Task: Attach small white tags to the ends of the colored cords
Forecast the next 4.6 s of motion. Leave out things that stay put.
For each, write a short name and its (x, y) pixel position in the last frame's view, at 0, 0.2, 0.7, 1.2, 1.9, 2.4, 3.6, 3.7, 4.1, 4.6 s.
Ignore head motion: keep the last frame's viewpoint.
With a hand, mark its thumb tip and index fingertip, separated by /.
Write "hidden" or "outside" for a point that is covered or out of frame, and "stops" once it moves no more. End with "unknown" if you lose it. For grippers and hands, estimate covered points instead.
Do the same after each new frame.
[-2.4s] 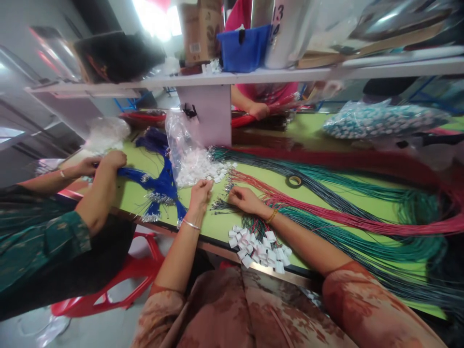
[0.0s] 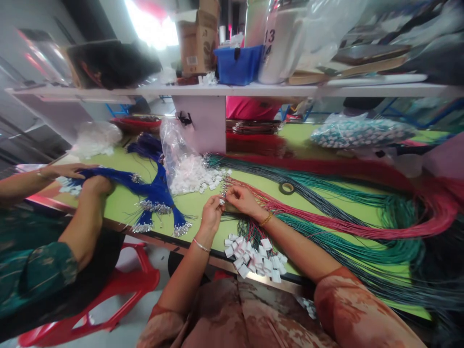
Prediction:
small white tag: (221, 201) (222, 202) (226, 203) (227, 203) (224, 202) (226, 202) (269, 245) (270, 250) hidden hidden
small white tag: hidden hidden hidden hidden hidden hidden hidden hidden (200, 187) (206, 195)
left hand: (222, 197)/(222, 198) (221, 198)/(222, 198) (228, 198)/(227, 200) (228, 196)/(228, 198) (224, 198)/(224, 197) (226, 198)/(225, 199) (267, 240)/(274, 234) (272, 250)/(280, 245) (204, 192)/(206, 193) (209, 194)/(207, 193)
right hand: (228, 197)/(229, 199) (231, 204)/(231, 204) (231, 205)/(232, 209) (236, 187)/(237, 188) (230, 193)/(230, 195) (234, 201)/(236, 205) (230, 208)/(231, 209) (229, 214)/(229, 214) (230, 216)/(227, 213) (224, 202)/(225, 205)

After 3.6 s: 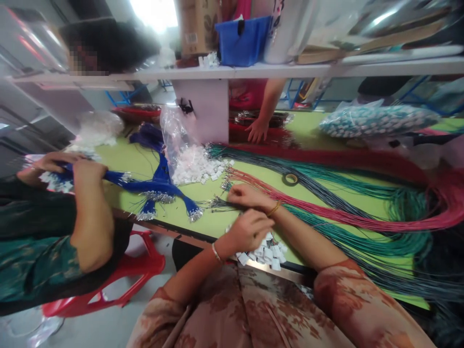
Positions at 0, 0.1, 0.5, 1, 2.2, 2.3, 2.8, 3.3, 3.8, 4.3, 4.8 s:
small white tag: hidden hidden (201, 178) (207, 186) (225, 195) (221, 195) (225, 191) stops
left hand: (267, 230)/(273, 224) (271, 239)/(279, 234) (205, 183)/(208, 184) (210, 184)/(208, 183) (227, 190)/(227, 194) (224, 188)/(223, 192) (226, 187)/(224, 188) (222, 187)/(222, 188) (223, 187)/(223, 188) (227, 188)/(225, 189) (228, 189)/(226, 192)
right hand: (230, 198)/(232, 200) (230, 205)/(230, 205) (231, 206)/(228, 204) (225, 193)/(226, 196) (230, 196)/(234, 200) (233, 192)/(237, 195) (239, 184)/(239, 188) (232, 190)/(233, 192) (232, 191)/(236, 196) (230, 192)/(235, 196) (234, 182)/(235, 187)

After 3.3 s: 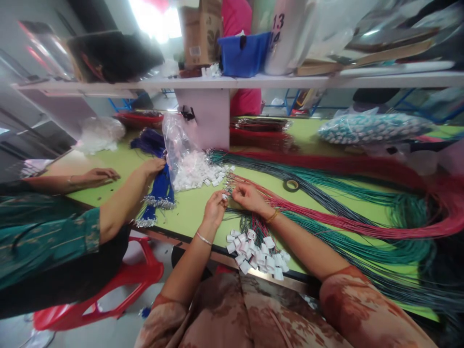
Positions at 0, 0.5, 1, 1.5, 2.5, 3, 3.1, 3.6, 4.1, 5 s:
left hand: (224, 193)/(224, 194) (225, 192)/(225, 194) (228, 194)/(227, 194) (230, 195)/(228, 197) (227, 195)/(226, 196) (229, 195)/(229, 196) (230, 195)/(231, 196) (231, 196)/(232, 197) (241, 210)/(242, 207) (211, 193)/(210, 191)
right hand: (234, 196)/(235, 198) (233, 196)/(238, 201) (232, 197)/(236, 202) (235, 188)/(236, 192) (229, 187)/(230, 190) (235, 198)/(238, 201) stops

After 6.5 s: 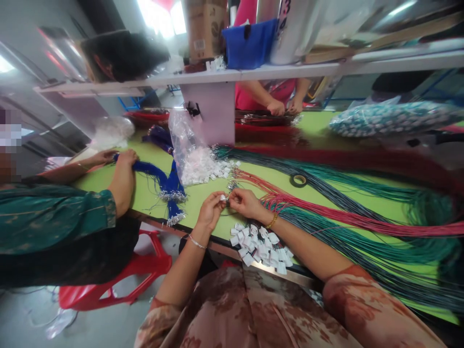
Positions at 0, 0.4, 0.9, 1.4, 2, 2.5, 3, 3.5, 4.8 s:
small white tag: (223, 198) (229, 200) (230, 192) stops
left hand: (223, 196)/(223, 194) (230, 198)/(229, 196) (231, 192)/(230, 189) (232, 191)/(231, 189) (233, 192)/(231, 190) (230, 191)/(229, 189) (233, 191)/(231, 189) (235, 191)/(235, 189) (232, 190)/(231, 189)
right hand: (231, 202)/(232, 203) (231, 201)/(233, 205) (244, 189)/(245, 192) (246, 187)/(246, 190) (238, 183)/(240, 186) (239, 191)/(241, 195) (240, 193)/(241, 196) (237, 192)/(239, 196) (239, 191)/(243, 196)

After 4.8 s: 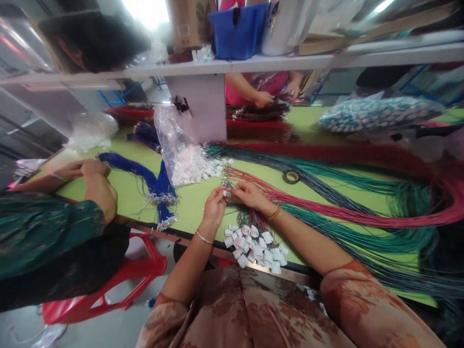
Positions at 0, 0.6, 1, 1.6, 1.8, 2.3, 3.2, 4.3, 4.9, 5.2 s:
small white tag: hidden hidden hidden hidden hidden hidden (213, 191) (224, 201) (229, 197) (225, 192)
left hand: (225, 190)/(224, 189) (226, 190)/(228, 188) (227, 191)/(228, 187) (229, 191)/(229, 187) (231, 192)/(231, 189) (227, 202)/(230, 197) (213, 191)/(214, 187) (225, 197)/(224, 197) (232, 192)/(231, 192) (226, 191)/(225, 190)

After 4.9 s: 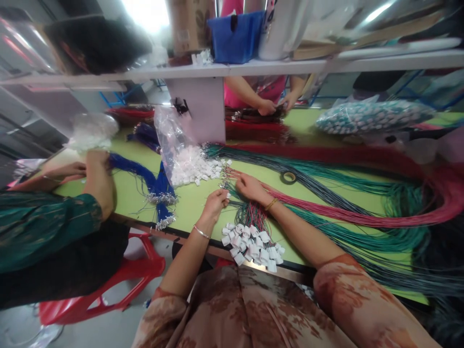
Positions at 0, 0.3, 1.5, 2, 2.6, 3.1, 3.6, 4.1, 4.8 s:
right hand: (237, 183)/(238, 187) (227, 182)/(227, 184) (230, 194)/(233, 196) (233, 182)/(234, 186) (223, 176)/(224, 179) (233, 191)/(236, 195) (233, 192)/(236, 195) (230, 194)/(233, 197) (229, 196)/(231, 200)

